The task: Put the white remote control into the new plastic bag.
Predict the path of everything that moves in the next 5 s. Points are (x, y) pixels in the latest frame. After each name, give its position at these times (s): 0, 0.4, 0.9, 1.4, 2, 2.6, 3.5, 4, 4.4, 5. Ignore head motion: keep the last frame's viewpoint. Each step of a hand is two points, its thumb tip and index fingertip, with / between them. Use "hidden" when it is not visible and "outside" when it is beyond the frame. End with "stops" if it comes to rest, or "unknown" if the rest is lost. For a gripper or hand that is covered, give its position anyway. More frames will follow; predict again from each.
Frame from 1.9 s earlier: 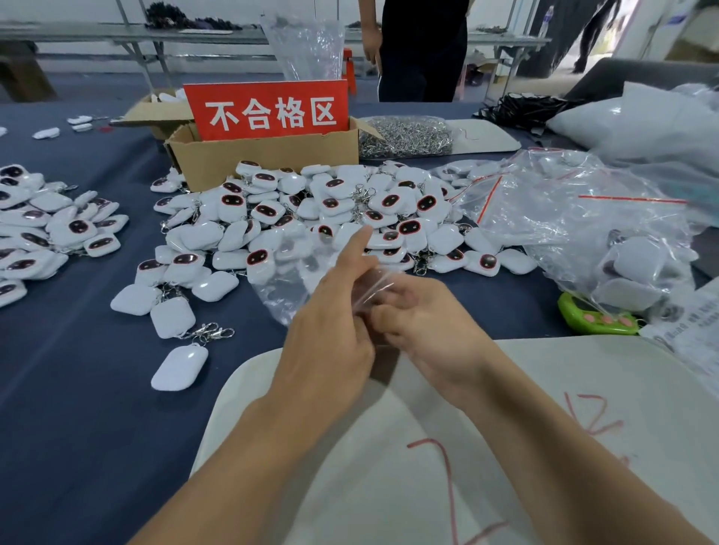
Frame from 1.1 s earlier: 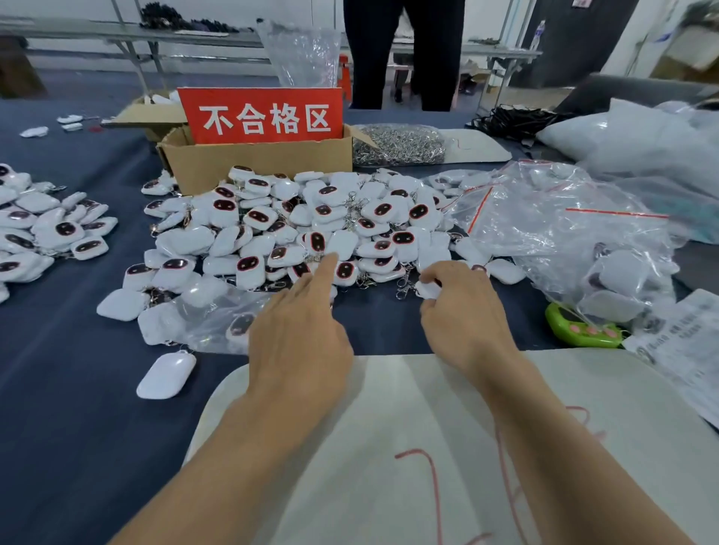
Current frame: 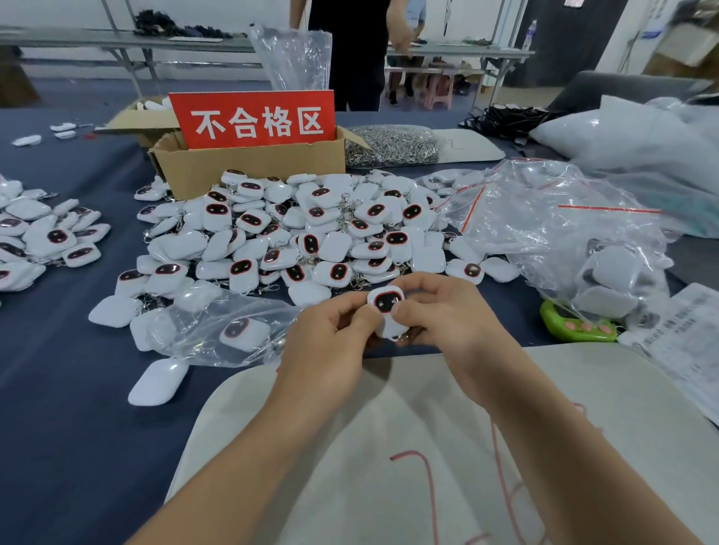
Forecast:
white keychain remote control: (389, 310) (386, 316) (374, 316) (384, 313) (382, 316) (386, 314) (381, 312) (373, 299) (387, 303) (386, 301)
left hand: (380, 307)/(395, 298) (381, 307)/(395, 308) (371, 304)/(380, 295) (380, 306)/(390, 300) (381, 310)/(396, 300) (384, 309)/(398, 295) (377, 309)/(386, 309) (376, 298)/(387, 285) (367, 300)/(384, 306) (383, 308)/(379, 278)
right hand: (394, 317)/(382, 301) (392, 317)/(387, 308) (383, 318)/(378, 311) (388, 333)/(383, 309) (391, 329)/(381, 311) (393, 316)/(382, 307) (390, 326)/(383, 303) (384, 302)/(381, 297) (403, 293)/(388, 283) (401, 318)/(391, 291)

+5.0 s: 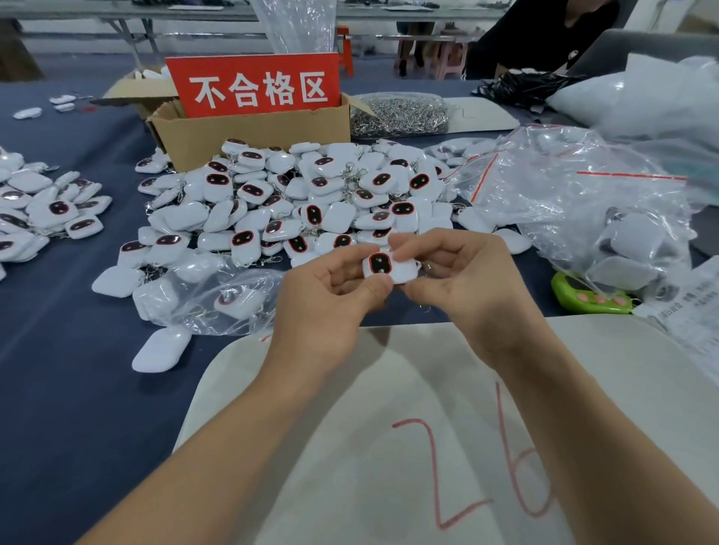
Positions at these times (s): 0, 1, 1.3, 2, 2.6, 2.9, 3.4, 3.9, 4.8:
small clear zip bag: (218, 300) (218, 300) (218, 300) (218, 300) (218, 300) (218, 300) (282, 275) (291, 263) (267, 273)
white keychain remote control: (390, 267) (390, 277) (393, 278) (388, 283) (387, 285) (393, 289) (388, 257) hidden hidden
left hand: (387, 278)/(383, 247) (385, 294)/(387, 258) (387, 280)/(390, 260) (383, 280)/(390, 271) (373, 296)/(374, 252) (373, 286)/(367, 244) (277, 272)/(277, 244) (345, 270)/(359, 240) (354, 281)/(347, 250)
right hand: (406, 289)/(395, 260) (405, 293)/(393, 270) (393, 281)/(391, 287) (388, 303)/(385, 294) (398, 295)/(393, 274) (382, 313)/(364, 274) (395, 251)/(391, 266) (380, 300)/(342, 267) (395, 290)/(378, 249)

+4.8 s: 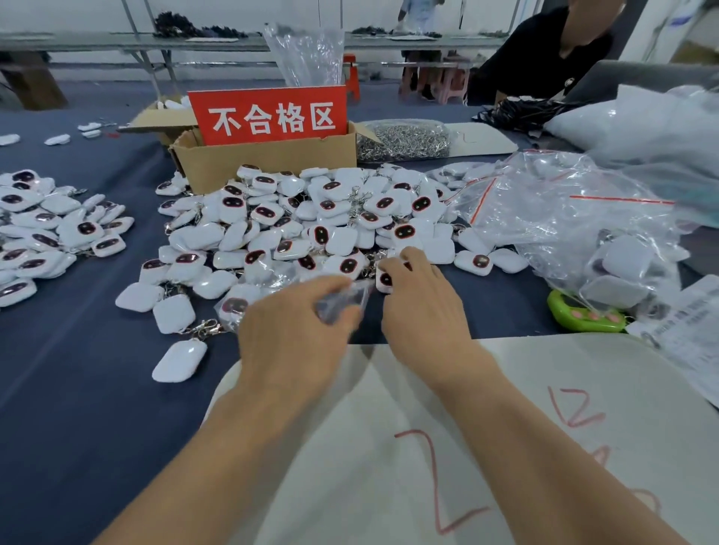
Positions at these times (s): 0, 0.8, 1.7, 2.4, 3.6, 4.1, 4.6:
small clear zip bag: (281, 290) (278, 306) (278, 306) (278, 306) (278, 306) (278, 306) (256, 302)
white keychain remote control: (389, 276) (430, 296) (407, 293) (405, 299) (422, 281) (403, 280) (415, 280)
left hand: (359, 297)/(353, 268) (412, 333)/(415, 261) (405, 304)/(404, 265) (405, 296)/(417, 278) (417, 281)/(413, 251) (394, 264)/(404, 254) (360, 293)/(363, 285)
right hand: (398, 306)/(382, 267) (413, 297)/(416, 296) (410, 291)/(398, 292) (412, 316)/(396, 304) (425, 284)/(428, 267) (422, 262)/(406, 315) (420, 280)/(419, 281)

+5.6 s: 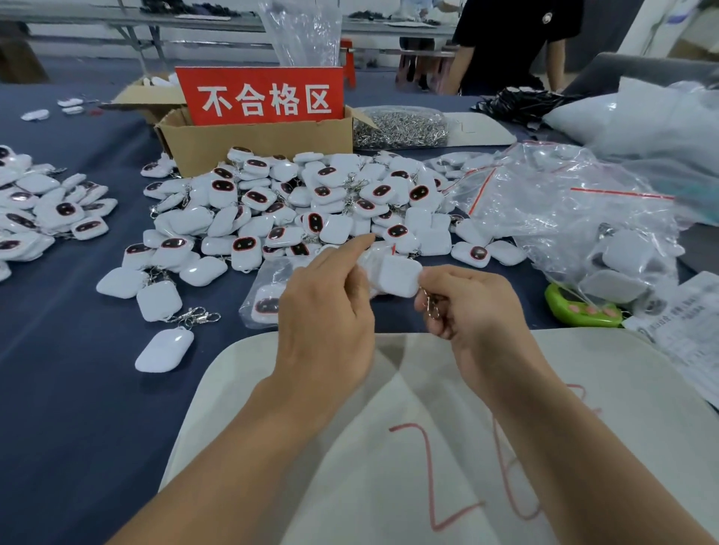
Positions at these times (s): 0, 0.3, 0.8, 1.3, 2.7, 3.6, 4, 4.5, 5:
small clear zip bag: (281, 287) (287, 292) (328, 301) stops
white keychain remote control: (397, 275) (383, 290) (359, 314) (359, 314) hidden hidden hidden hidden hidden
white keychain remote control: hidden hidden hidden (437, 283) (403, 271) (406, 277) (400, 277) (405, 276) (410, 273)
left hand: (347, 267)/(366, 229) (378, 280)/(400, 244) (253, 229)/(277, 211) (329, 300)/(327, 264) (403, 266)/(421, 264) (400, 278)/(410, 258) (399, 264)/(408, 253) (399, 267)/(408, 254) (400, 274)/(408, 268)
right hand: (416, 282)/(411, 289) (387, 289)/(379, 306) (471, 259)/(450, 268) (444, 309)/(420, 279) (401, 277)/(404, 277) (412, 273)/(406, 270) (409, 284)/(398, 273) (410, 299)/(397, 268) (418, 278)/(424, 248)

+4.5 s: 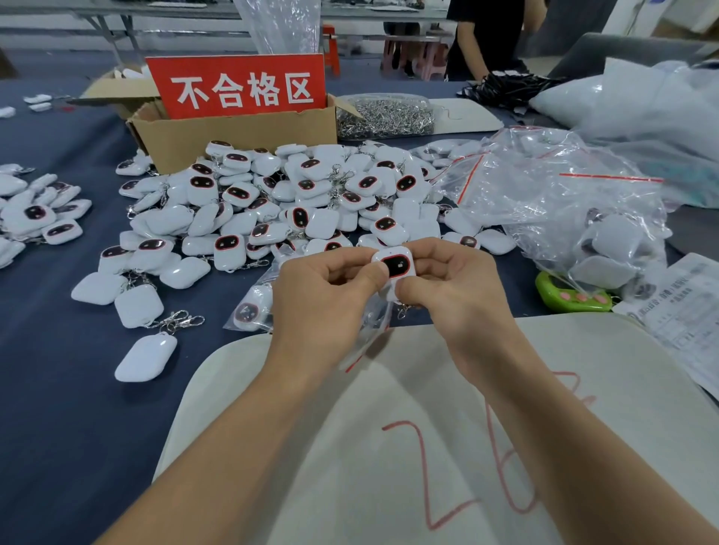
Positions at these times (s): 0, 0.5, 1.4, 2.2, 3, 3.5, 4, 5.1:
small clear zip bag: (309, 303) (309, 303) (309, 303) (309, 303) (269, 290) (279, 292) (345, 312) (345, 312)
white keychain remote control: (394, 270) (401, 266) (387, 256) (390, 254) (385, 292) (400, 282) (338, 341) (338, 341)
left hand: (387, 262)/(395, 247) (388, 268)/(395, 262) (371, 250)/(381, 234) (361, 242)/(363, 258) (367, 271)/(363, 200) (389, 267)/(395, 218) (252, 248)/(250, 219) (285, 261)/(297, 228)
right hand: (399, 294)/(385, 262) (407, 272)/(412, 240) (394, 270)/(384, 232) (410, 252)/(394, 239) (390, 280)/(369, 280) (393, 307)/(368, 319) (432, 261)/(419, 226) (426, 291)/(418, 277)

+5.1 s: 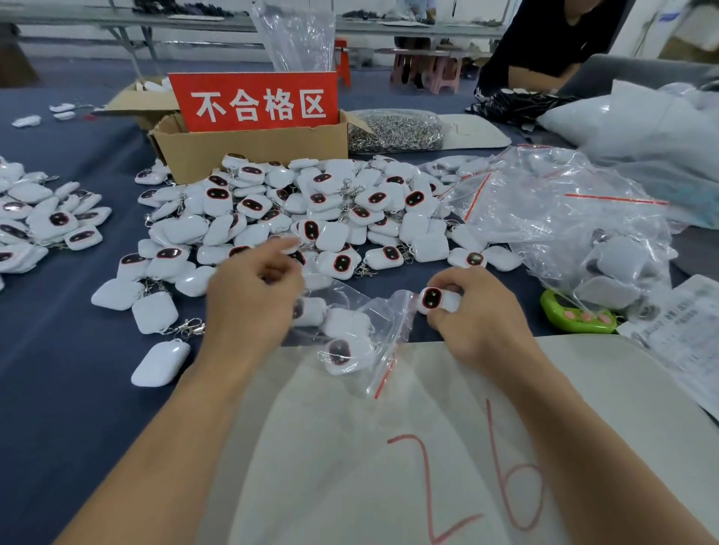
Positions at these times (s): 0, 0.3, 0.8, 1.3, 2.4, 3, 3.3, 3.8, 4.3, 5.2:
small clear zip bag: (351, 326) (351, 326) (351, 326) (351, 326) (351, 326) (351, 326) (351, 326) (351, 326) (294, 309) (348, 321)
white keychain remote control: (439, 300) (455, 274) (443, 279) (446, 273) (408, 274) (396, 278) (392, 277) (417, 273) (399, 290) (375, 306)
left hand: (296, 273)/(309, 242) (266, 263)/(285, 236) (317, 277)/(335, 281) (325, 281)/(345, 287) (389, 281)/(382, 235) (384, 273)/(392, 254) (395, 283)/(401, 257) (407, 284)/(389, 289) (375, 286)/(371, 315) (268, 273)/(285, 245)
right hand: (432, 306)/(425, 292) (440, 280)/(449, 274) (443, 271)/(424, 278) (438, 269)/(420, 274) (411, 288)/(409, 282) (418, 280)/(413, 235) (416, 264)/(396, 286) (429, 272)/(429, 287) (407, 293)/(409, 302) (458, 271)/(438, 258)

